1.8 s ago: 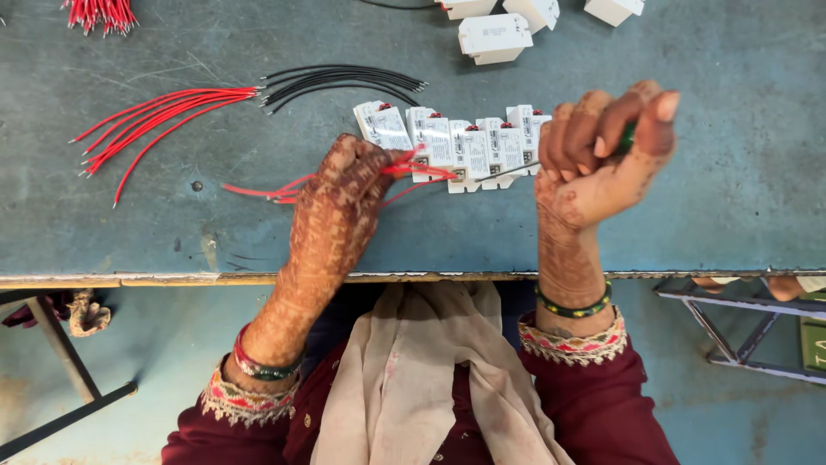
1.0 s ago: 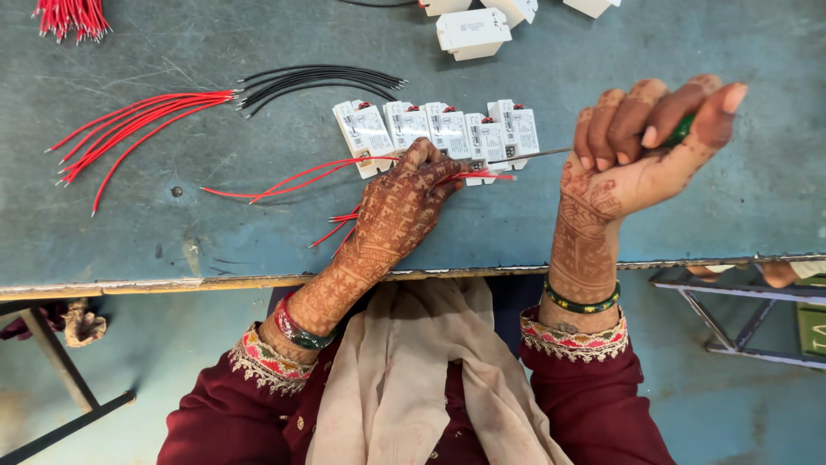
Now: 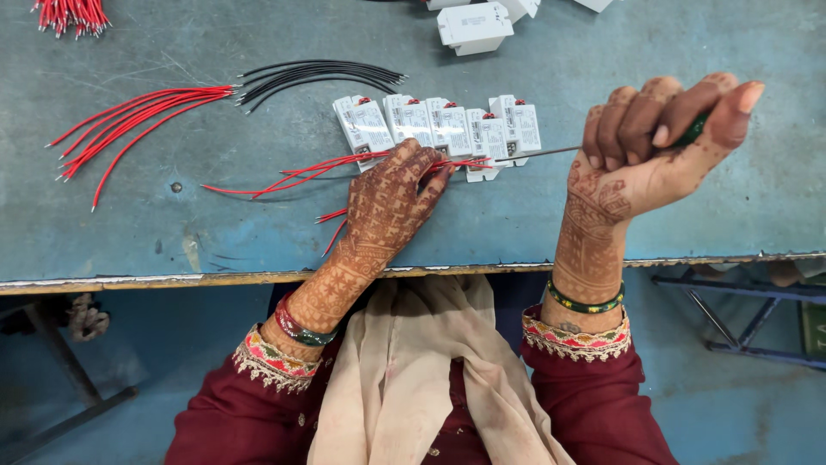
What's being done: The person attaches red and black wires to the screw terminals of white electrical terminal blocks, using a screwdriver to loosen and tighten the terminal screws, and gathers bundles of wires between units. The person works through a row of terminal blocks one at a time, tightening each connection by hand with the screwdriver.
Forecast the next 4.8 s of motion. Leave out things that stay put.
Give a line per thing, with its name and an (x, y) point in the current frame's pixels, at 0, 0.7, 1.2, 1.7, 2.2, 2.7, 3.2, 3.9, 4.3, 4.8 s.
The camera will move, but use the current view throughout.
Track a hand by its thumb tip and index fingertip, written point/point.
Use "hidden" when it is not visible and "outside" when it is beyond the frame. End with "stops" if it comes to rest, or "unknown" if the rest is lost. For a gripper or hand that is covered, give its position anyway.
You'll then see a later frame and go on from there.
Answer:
green-handled screwdriver: (591, 146) (584, 141) (578, 126) (584, 126) (590, 130) (569, 156) (562, 164) (621, 149) (616, 151) (612, 147)
small bunch of red wires: (400, 187) (402, 186) (397, 179) (404, 182) (414, 184) (402, 193) (305, 202) (438, 190) stops
white terminal block: (485, 142) (485, 142) (485, 142) (485, 142) (485, 142) (485, 142) (482, 146) (477, 111) stops
left hand: (445, 174)/(436, 161) (448, 173)/(440, 164) (446, 162)/(436, 151) (452, 166)/(442, 157) (462, 170)/(453, 157) (456, 177)/(447, 168) (349, 198)/(336, 183) (486, 178)/(482, 160) stops
right hand: (745, 114)/(669, 141) (729, 97)/(648, 135) (727, 75)/(637, 116) (708, 75)/(631, 113) (713, 83)/(634, 119) (689, 117)/(616, 145) (666, 128)/(603, 160) (778, 112)/(689, 144) (760, 118)/(683, 142) (752, 114)/(675, 141)

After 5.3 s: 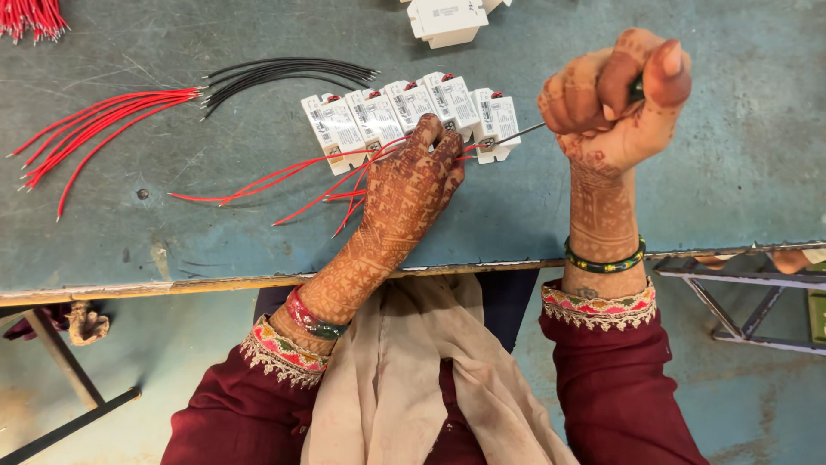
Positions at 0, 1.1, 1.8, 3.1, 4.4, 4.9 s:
green-handled screwdriver: (558, 119) (573, 76) (571, 100) (560, 108) (499, 161) (493, 158)
small bunch of red wires: (400, 178) (417, 159) (416, 158) (410, 163) (73, 63) (106, 87)
left hand: (459, 169)/(456, 142) (485, 141)/(484, 122) (486, 147)/(480, 127) (480, 157)/(477, 128) (112, 32)/(79, 24) (276, 75)/(265, 41)
right hand: (688, 54)/(628, 109) outside/(635, 54) (691, 23)/(629, 77) (687, 40)/(626, 95) (573, 88)/(557, 126) (569, 85)/(549, 125)

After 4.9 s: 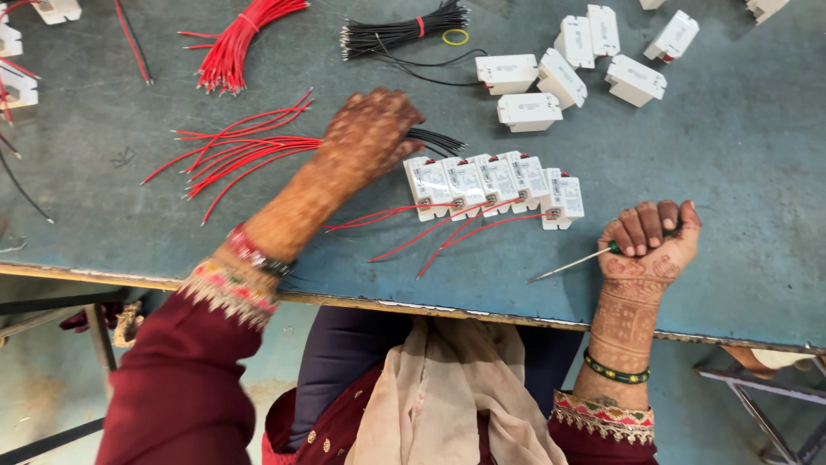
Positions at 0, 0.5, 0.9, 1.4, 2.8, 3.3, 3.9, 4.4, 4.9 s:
green-handled screwdriver: (600, 252) (611, 259) (610, 262) (603, 261) (482, 171) (462, 168) (437, 178) (440, 179) (433, 176)
small bunch of black wires: (419, 134) (415, 143) (413, 147) (377, 136) (361, 210) (357, 209) (357, 214) stops
left hand: (414, 149)/(412, 120) (425, 156)/(420, 137) (425, 173)/(419, 148) (411, 123)/(416, 115) (372, 208)/(362, 195) (374, 205)/(363, 196) (373, 210)/(363, 201) (375, 213)/(364, 202) (386, 212)/(378, 196)
right hand: (692, 199)/(670, 233) (703, 206)/(682, 235) (701, 211)/(680, 240) (692, 208)/(672, 235) (589, 106)/(541, 159) (555, 110)/(515, 157) (489, 148)/(493, 185) (500, 142)/(497, 179) (485, 138)/(488, 178)

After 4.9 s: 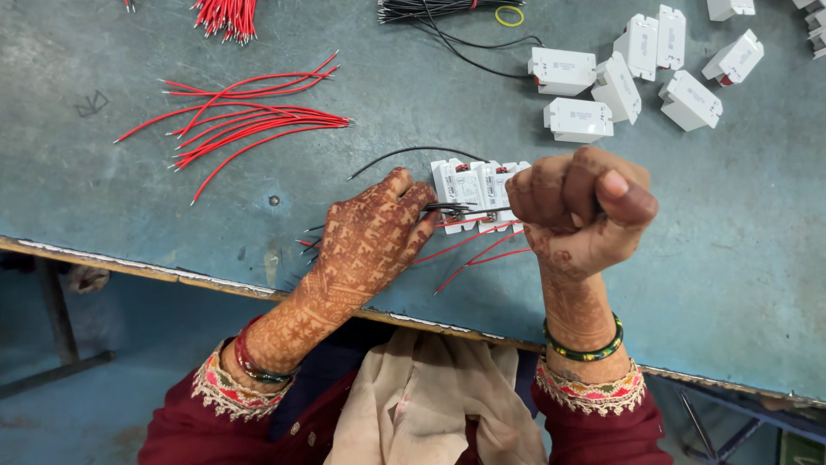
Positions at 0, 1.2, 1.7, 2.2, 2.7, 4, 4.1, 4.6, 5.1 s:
green-handled screwdriver: (523, 207) (515, 213) (517, 217) (511, 225) (492, 204) (581, 229) (581, 229) (568, 220) (559, 224)
small bunch of black wires: (387, 217) (390, 224) (390, 226) (393, 228) (298, 158) (399, 237) (400, 238) (413, 237) (432, 228)
white terminal block: (456, 192) (456, 192) (456, 192) (456, 192) (445, 150) (454, 157) stops
left hand: (431, 224)/(424, 203) (441, 235)/(426, 211) (442, 233)/(429, 213) (444, 234)/(432, 217) (334, 174)/(321, 160) (442, 232)/(441, 214) (443, 233)/(443, 217) (457, 236)/(460, 223) (470, 232)/(469, 207)
right hand: (622, 180)/(591, 220) (620, 188)/(591, 223) (619, 194)/(589, 226) (602, 207)/(575, 240) (574, 204)/(542, 224) (700, 205)/(649, 244) (699, 206)/(648, 243) (657, 202)/(620, 242) (647, 193)/(613, 233)

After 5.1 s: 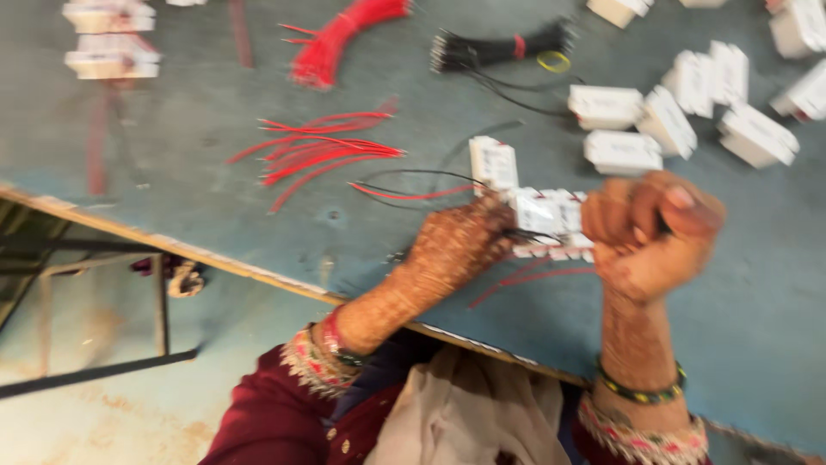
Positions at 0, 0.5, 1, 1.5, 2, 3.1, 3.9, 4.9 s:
green-handled screwdriver: (594, 230) (587, 235) (618, 230) (632, 226) (630, 231) (645, 248) (723, 255) (711, 252)
small bunch of black wires: (471, 239) (462, 246) (462, 245) (457, 217) (480, 240) (490, 258) (466, 235) (524, 258)
white terminal block: (537, 222) (537, 222) (537, 222) (537, 222) (528, 196) stops
left hand: (509, 245)/(509, 220) (505, 253)/(501, 232) (507, 249)/(493, 232) (496, 209)/(489, 198) (516, 246)/(520, 230) (536, 263)/(534, 241) (504, 232)/(518, 219) (574, 260)/(573, 244)
right hand: (686, 195)/(654, 242) (675, 200)/(641, 253) (741, 200)/(685, 251) (739, 196)/(692, 240) (748, 213)/(691, 248) (761, 212)/(710, 255) outside outside/(787, 262)

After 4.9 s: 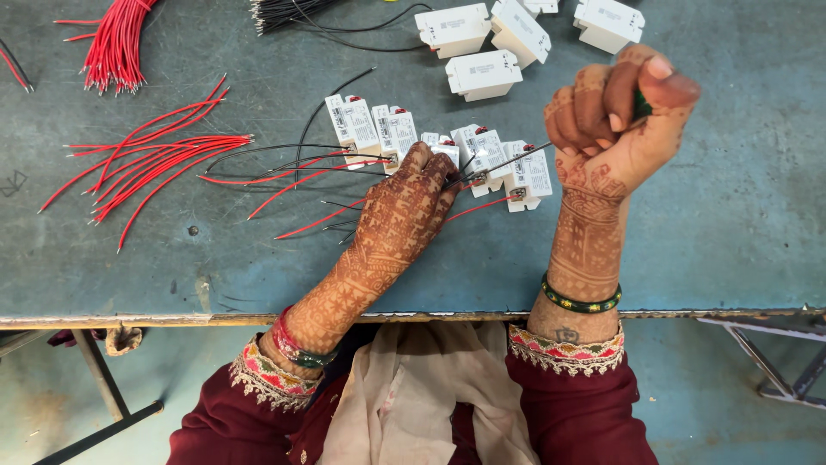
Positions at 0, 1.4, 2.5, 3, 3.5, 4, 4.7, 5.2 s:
green-handled screwdriver: (558, 139) (565, 146) (632, 173) (630, 172) (624, 175) (609, 180) (664, 154) (650, 135)
small bunch of black wires: (407, 200) (418, 201) (429, 180) (455, 210) (453, 217) (452, 217) (445, 203) (198, 122)
white terminal block: (440, 154) (452, 167) stops
left hand: (455, 188)/(449, 172) (470, 197)/(462, 170) (471, 180)/(485, 164) (505, 199)/(501, 186) (513, 204)/(504, 188) (519, 205)/(504, 193) (489, 209)/(489, 195) (245, 110)/(244, 104)
right hand: (669, 69)/(623, 127) (679, 70)/(631, 132) (781, 111)/(716, 168) (767, 110)/(703, 166) (764, 110)/(698, 166) (715, 119)/(668, 174) (824, 108)/(780, 152) (762, 87)/(736, 133)

